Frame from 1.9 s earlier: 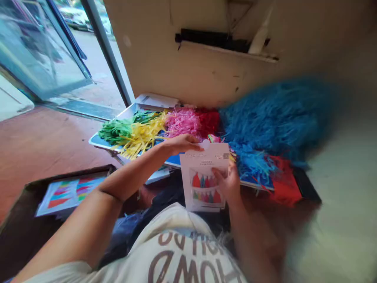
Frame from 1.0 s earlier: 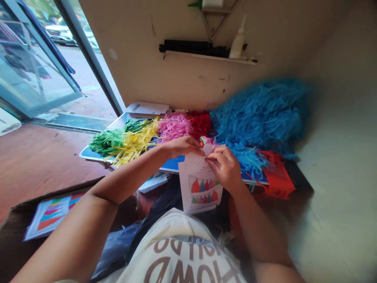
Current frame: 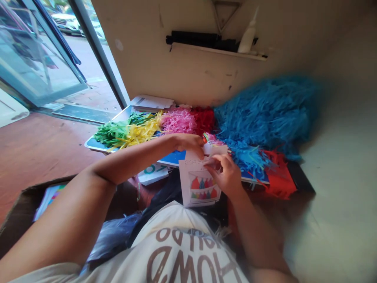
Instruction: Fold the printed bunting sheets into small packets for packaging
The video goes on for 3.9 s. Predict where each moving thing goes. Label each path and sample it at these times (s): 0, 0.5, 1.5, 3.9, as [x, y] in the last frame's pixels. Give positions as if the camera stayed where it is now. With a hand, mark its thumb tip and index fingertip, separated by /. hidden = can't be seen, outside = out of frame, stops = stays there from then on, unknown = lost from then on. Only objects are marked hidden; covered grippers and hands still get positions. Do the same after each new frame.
white printed bunting packet: [201, 178] [200, 179] [180, 195] [176, 208]
left hand: [204, 162]/[203, 159] [204, 162]/[204, 159] [175, 181]/[172, 175] [171, 233]/[182, 226]
right hand: [205, 166]/[210, 158] [209, 164]/[206, 166] [187, 214]/[178, 199] [208, 204]/[198, 190]

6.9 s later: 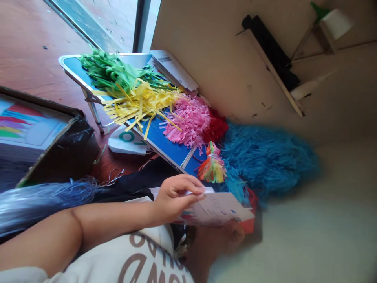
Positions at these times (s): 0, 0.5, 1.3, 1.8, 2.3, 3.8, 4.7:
white printed bunting packet: [209, 209] [205, 217] [200, 175] [188, 160] [191, 157] [187, 161] [191, 158]
left hand: [204, 195]/[202, 197] [197, 203]/[198, 199] [174, 210]/[173, 182] [167, 189]/[160, 188] [167, 187]/[161, 191] [173, 193]/[168, 179] [174, 198]/[172, 194]

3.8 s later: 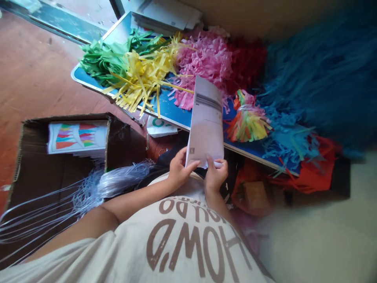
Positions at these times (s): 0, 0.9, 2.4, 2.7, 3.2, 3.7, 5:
white printed bunting packet: [207, 124] [210, 119] [215, 176] [228, 167] [240, 158] [227, 164] [215, 161]
left hand: [199, 159]/[191, 147] [200, 164]/[199, 160] [230, 142]/[220, 137] [259, 123]/[253, 110] [242, 146]/[245, 134] [230, 140]/[231, 128] [194, 122]/[197, 131]
right hand: [209, 153]/[215, 162] [208, 157]/[216, 163] [235, 176]/[258, 146] [288, 127]/[274, 127] [295, 150]/[284, 146] unknown

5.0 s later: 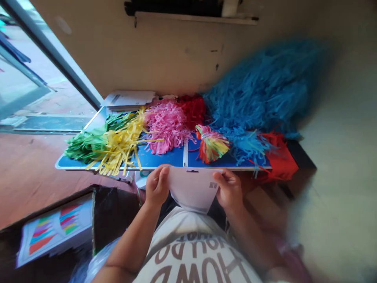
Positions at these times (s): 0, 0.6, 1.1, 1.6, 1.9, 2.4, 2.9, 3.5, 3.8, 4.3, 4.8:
white printed bunting packet: [193, 189] [199, 188] [209, 192] [223, 194] [231, 198] [245, 209] [258, 220] [269, 231] [248, 225] [237, 224] [248, 225]
brown paper sheet: [264, 204] [264, 204] [264, 204] [264, 204] [264, 204] [264, 204] [268, 199] [273, 203] [252, 197] [242, 193] [228, 192]
left hand: [165, 166]/[173, 170] [178, 166]/[183, 166] [199, 172]/[196, 174] [208, 180]/[202, 184] [214, 187]/[211, 192] unknown
right hand: [213, 172]/[212, 177] [219, 170]/[212, 171] [222, 170]/[228, 185] [242, 200]/[239, 190] [252, 206]/[251, 205] [273, 192]/[271, 192] [281, 199]/[283, 199] [283, 197]/[276, 192] [269, 194]/[262, 182] [270, 189]/[269, 181] [232, 188]/[229, 187]

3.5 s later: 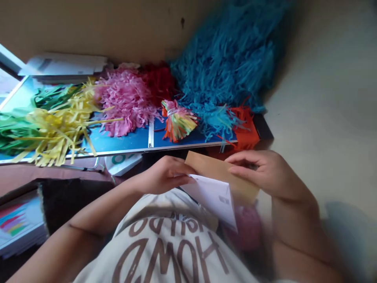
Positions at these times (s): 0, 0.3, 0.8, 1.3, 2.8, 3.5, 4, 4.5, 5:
white printed bunting packet: [213, 200] [195, 198] [185, 199] [195, 198] [187, 206] [181, 211] [181, 207] [181, 200] [170, 205]
brown paper sheet: [223, 174] [202, 171] [192, 169] [181, 170] [173, 172] [169, 170] [169, 169] [175, 162] [181, 154]
left hand: [194, 182]/[199, 182] [171, 181]/[175, 182] [163, 180]/[166, 184] [177, 187]/[181, 186] [170, 192]/[173, 193] [165, 188]/[172, 189] [168, 189]/[173, 188] [166, 186]/[174, 184] [150, 191]/[159, 190]
right hand: [228, 167]/[224, 164] [212, 167]/[212, 156] [213, 162]/[217, 154] [182, 166]/[181, 165] [173, 173]/[175, 175] [174, 175]/[167, 171] [172, 169]/[171, 171] [169, 176]/[172, 177] [180, 148]/[186, 151]

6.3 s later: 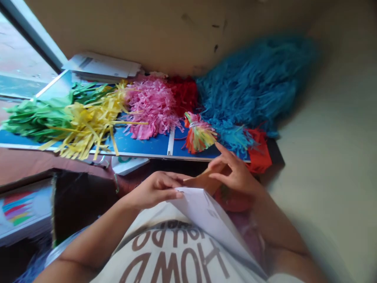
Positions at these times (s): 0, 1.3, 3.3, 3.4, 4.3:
white printed bunting packet: [209, 219] [204, 165] [158, 148] [153, 146] [145, 143]
brown paper sheet: [206, 180] [244, 148] stops
left hand: [185, 197]/[187, 198] [182, 168]/[182, 170] [145, 163]/[137, 149] [167, 171]/[167, 157] [166, 161]/[169, 150]
right hand: [215, 172]/[219, 143] [187, 172]/[189, 174] [180, 175]/[169, 174] [177, 175]/[168, 171] unknown

